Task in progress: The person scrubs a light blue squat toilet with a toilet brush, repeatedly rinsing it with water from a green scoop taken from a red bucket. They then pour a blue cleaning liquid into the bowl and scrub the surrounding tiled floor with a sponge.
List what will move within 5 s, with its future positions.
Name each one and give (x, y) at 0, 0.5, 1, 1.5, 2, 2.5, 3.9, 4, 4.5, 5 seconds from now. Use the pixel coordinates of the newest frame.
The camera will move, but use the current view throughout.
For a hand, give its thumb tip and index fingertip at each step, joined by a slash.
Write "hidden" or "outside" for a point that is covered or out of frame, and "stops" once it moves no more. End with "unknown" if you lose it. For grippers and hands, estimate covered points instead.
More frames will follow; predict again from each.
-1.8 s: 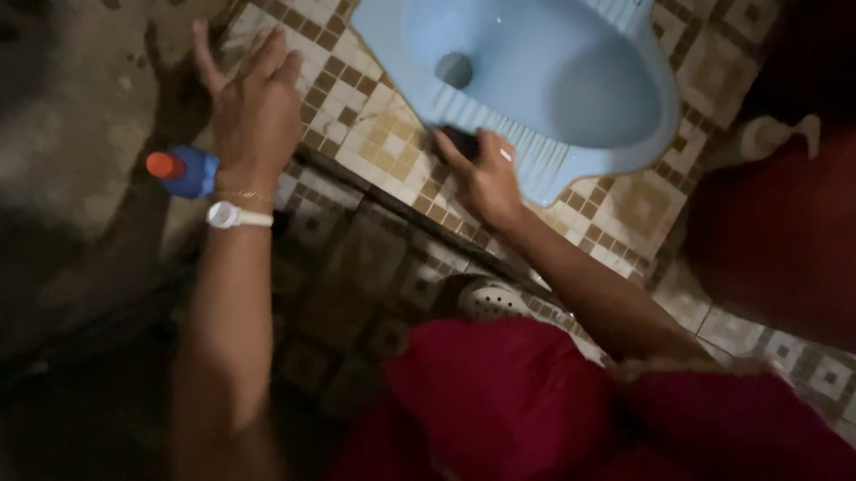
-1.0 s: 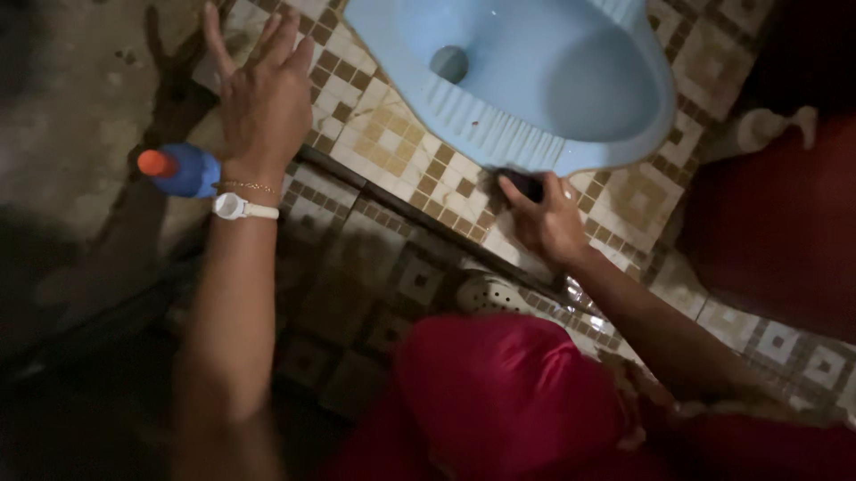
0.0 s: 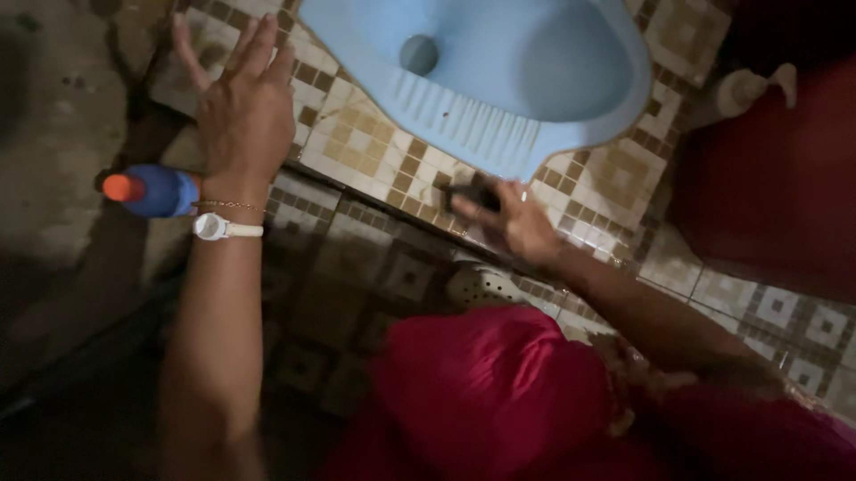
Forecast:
small dark scrubbing sponge: (479, 196) (437, 156) (424, 178) (376, 80) (505, 201) (527, 185) (590, 166) (566, 204) (687, 152) (657, 170)
left hand: (268, 82)/(282, 58) (271, 85)/(278, 61) (247, 83)/(258, 59) (251, 87)/(262, 65) (286, 79)/(296, 54) (305, 90)/(314, 65) (327, 75)/(329, 55) (335, 70)/(338, 52) (384, 77)/(386, 57) (401, 86)/(406, 60)
right hand: (455, 201)/(463, 179) (426, 191)/(434, 149) (421, 185)/(414, 150) (375, 126)/(347, 91) (503, 219)/(509, 183) (498, 219)/(506, 184) (592, 158)/(584, 158) (572, 180)/(564, 177) (655, 146)/(645, 159) (636, 202)/(655, 182)

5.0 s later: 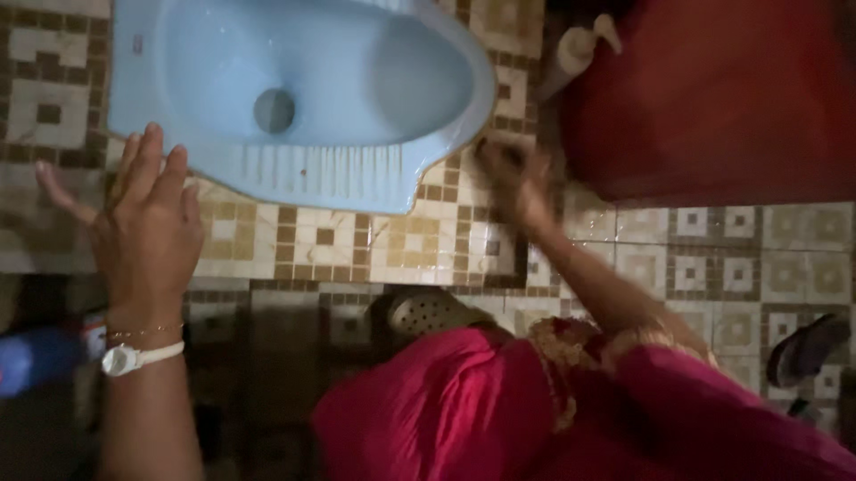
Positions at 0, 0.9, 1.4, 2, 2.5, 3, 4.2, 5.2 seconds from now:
small dark scrubbing sponge: (500, 156) (512, 225) (517, 186) (457, 213) (480, 226) (507, 229) (381, 219) (409, 146)
left hand: (194, 187)/(188, 159) (186, 180)/(178, 150) (178, 170)/(171, 139) (184, 167)/(177, 148) (262, 197)/(273, 175) (325, 237)/(337, 215) (284, 215)/(290, 193) (242, 217)/(255, 191)
right hand: (493, 194)/(505, 166) (509, 200)/(511, 188) (510, 190)/(508, 176) (462, 202)/(470, 184) (478, 216)/(481, 194) (496, 232)/(494, 225) (389, 237)/(384, 210) (407, 175)/(398, 165)

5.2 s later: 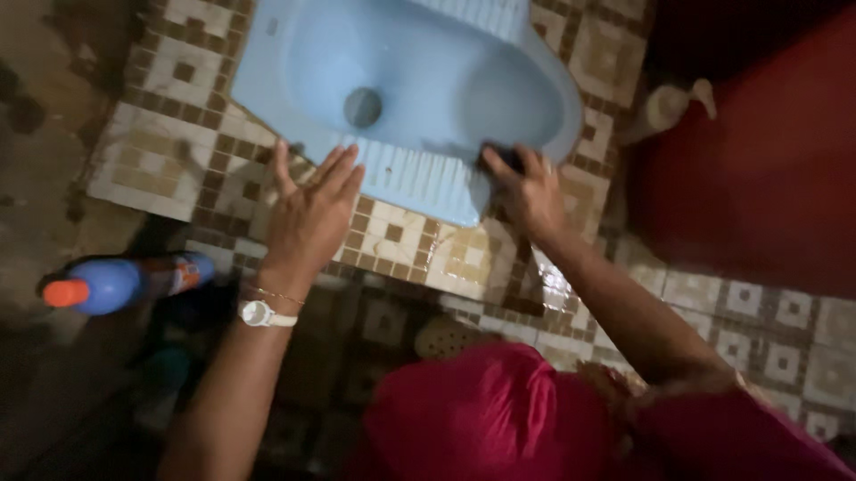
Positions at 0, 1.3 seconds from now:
small dark scrubbing sponge: (502, 160) (483, 161)
right hand: (492, 187)/(485, 175) (475, 198)/(476, 161)

